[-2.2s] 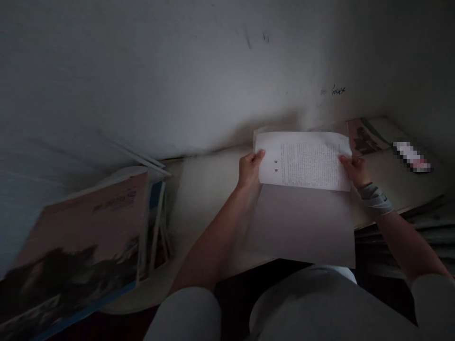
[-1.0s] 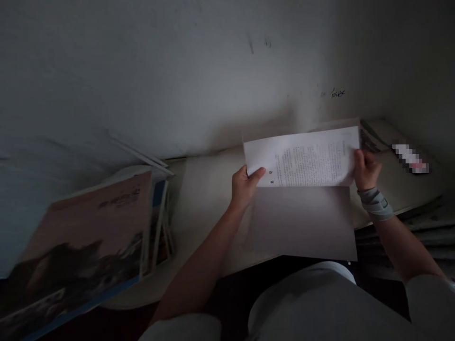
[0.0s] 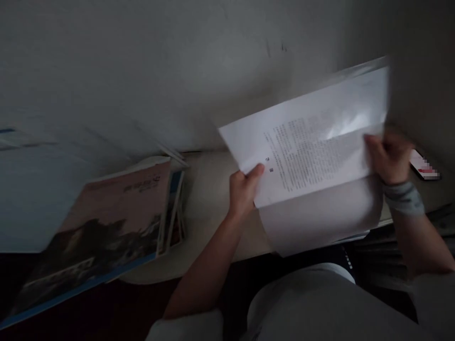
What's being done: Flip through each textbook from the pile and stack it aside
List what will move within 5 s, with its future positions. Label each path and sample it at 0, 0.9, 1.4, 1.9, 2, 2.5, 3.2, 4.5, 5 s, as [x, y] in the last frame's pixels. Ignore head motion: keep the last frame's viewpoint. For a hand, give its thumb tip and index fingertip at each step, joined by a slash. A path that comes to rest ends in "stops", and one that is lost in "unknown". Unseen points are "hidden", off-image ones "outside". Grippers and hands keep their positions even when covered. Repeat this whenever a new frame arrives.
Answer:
white and green calligraphy textbook in clear cover: [316, 182] [302, 183] [306, 202] [305, 205] [304, 203] [303, 203] [303, 201] [290, 212] [322, 193]
left hand: [259, 169]/[259, 170] [266, 174]/[258, 181] [239, 158]/[262, 175] [297, 196]/[292, 181] [291, 194]/[285, 180] [294, 173]/[290, 175] [300, 232]/[306, 227] [280, 251]/[287, 247] [320, 152]/[323, 154]
right hand: [364, 138]/[374, 155] [327, 153]/[335, 162] [352, 159]/[344, 156] [306, 198]/[304, 182] [312, 193]/[310, 178] [299, 238]/[290, 219] [299, 224]/[296, 221] [296, 247]/[289, 231] [323, 173]/[318, 178]

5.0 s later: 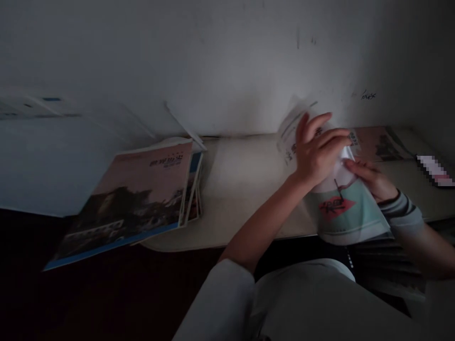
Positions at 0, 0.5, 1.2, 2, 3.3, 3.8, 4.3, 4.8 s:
sheet printed with calligraphy: hidden hidden hidden [327, 182] [342, 178] [333, 182] [318, 191] [308, 195]
left hand: [344, 143]/[344, 146] [307, 142]/[309, 145] [323, 210]/[318, 188] [310, 181]/[315, 181] [336, 169]/[340, 175] [325, 174]/[326, 179] [293, 189]/[283, 176] [288, 194]/[277, 178]
right hand: [344, 163]/[336, 169] [358, 180]/[351, 174] [359, 183]/[357, 164] [329, 193]/[316, 176] [345, 184]/[343, 161] [358, 165]/[362, 138] [305, 182]/[301, 169] [287, 181]/[286, 175]

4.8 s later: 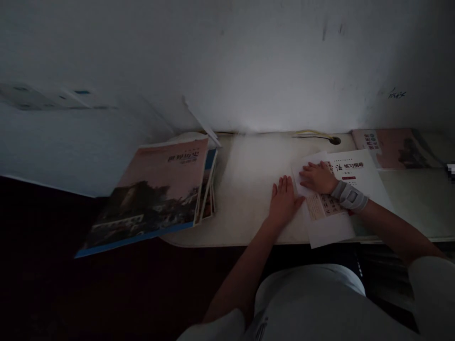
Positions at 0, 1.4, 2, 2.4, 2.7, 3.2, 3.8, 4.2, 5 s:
sheet printed with calligraphy: [321, 199] [312, 191] [313, 192] [316, 191] [314, 192] [314, 192] [312, 193] stops
left hand: [301, 197]/[290, 179] [294, 195]/[294, 183] [284, 226]/[291, 203] [285, 226]/[293, 206] [284, 227]/[293, 206] [291, 226]/[297, 210] [297, 220]/[300, 203] [346, 210]/[335, 187] [342, 241]/[342, 213]
right hand: [301, 183]/[299, 177] [309, 232]/[297, 222] [301, 240]/[295, 214] [303, 235]/[295, 226] [300, 229]/[294, 217] [302, 236]/[292, 216] [310, 171]/[310, 153] [314, 162]/[314, 151] [314, 165]/[314, 150]

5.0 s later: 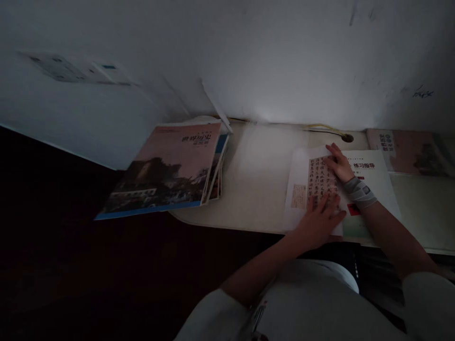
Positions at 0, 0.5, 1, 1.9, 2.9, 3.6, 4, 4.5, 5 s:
sheet printed with calligraphy: [314, 189] [311, 189] [308, 189] [299, 190] [301, 191] [314, 183] hidden hidden hidden
left hand: [343, 240]/[346, 213] [334, 237]/[338, 208] [335, 237]/[339, 221] [333, 206]/[328, 186] [333, 204]/[323, 183] [284, 170]/[291, 160] [371, 180]/[362, 163] [375, 161]/[363, 146] [368, 158]/[360, 143]
right hand: [323, 160]/[324, 146] [317, 167]/[318, 150] [318, 148]/[322, 139] [316, 149]/[316, 146] [305, 161]/[311, 149] [330, 192]/[326, 175] unknown

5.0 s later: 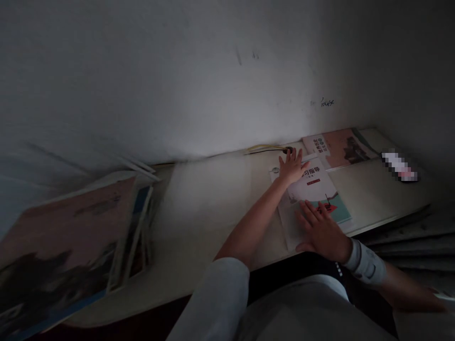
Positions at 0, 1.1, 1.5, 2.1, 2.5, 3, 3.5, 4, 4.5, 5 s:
white and green calligraphy textbook in clear cover: [310, 197] [303, 216] [285, 221] [275, 221] [275, 221] [275, 221] [276, 223] [279, 221] [282, 220] [281, 218]
left hand: [309, 163]/[301, 152] [272, 181]/[268, 186] [241, 189]/[241, 192] [278, 236]/[277, 214] [273, 246]/[269, 221] [236, 195]/[230, 183] [240, 193]/[240, 193] [241, 191]/[244, 190] [233, 195]/[233, 192] [232, 194]/[236, 192]
right hand: [295, 245]/[294, 215] [314, 182]/[316, 182] [279, 183]/[281, 184] [277, 224]/[270, 206] [297, 232]/[289, 210] [297, 179]/[297, 169] [302, 179]/[303, 180] [303, 178]/[301, 178] stops

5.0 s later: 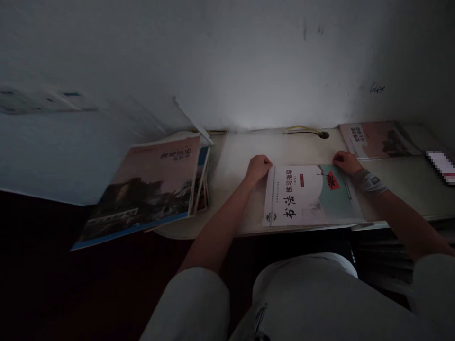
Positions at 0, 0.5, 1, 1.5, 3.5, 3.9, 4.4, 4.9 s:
left hand: [269, 165]/[271, 164] [320, 197]/[318, 184] [302, 179]/[299, 169] [274, 171]/[269, 169] [270, 165]/[271, 162] [271, 162]/[268, 163] [293, 172]/[294, 164] [316, 185]/[315, 169]
right hand: [334, 161]/[333, 162] [301, 180]/[298, 169] [307, 177]/[302, 170] [331, 171]/[328, 166] [347, 160]/[347, 158] [346, 157]/[349, 161] [338, 165]/[345, 173] [307, 180]/[308, 167]

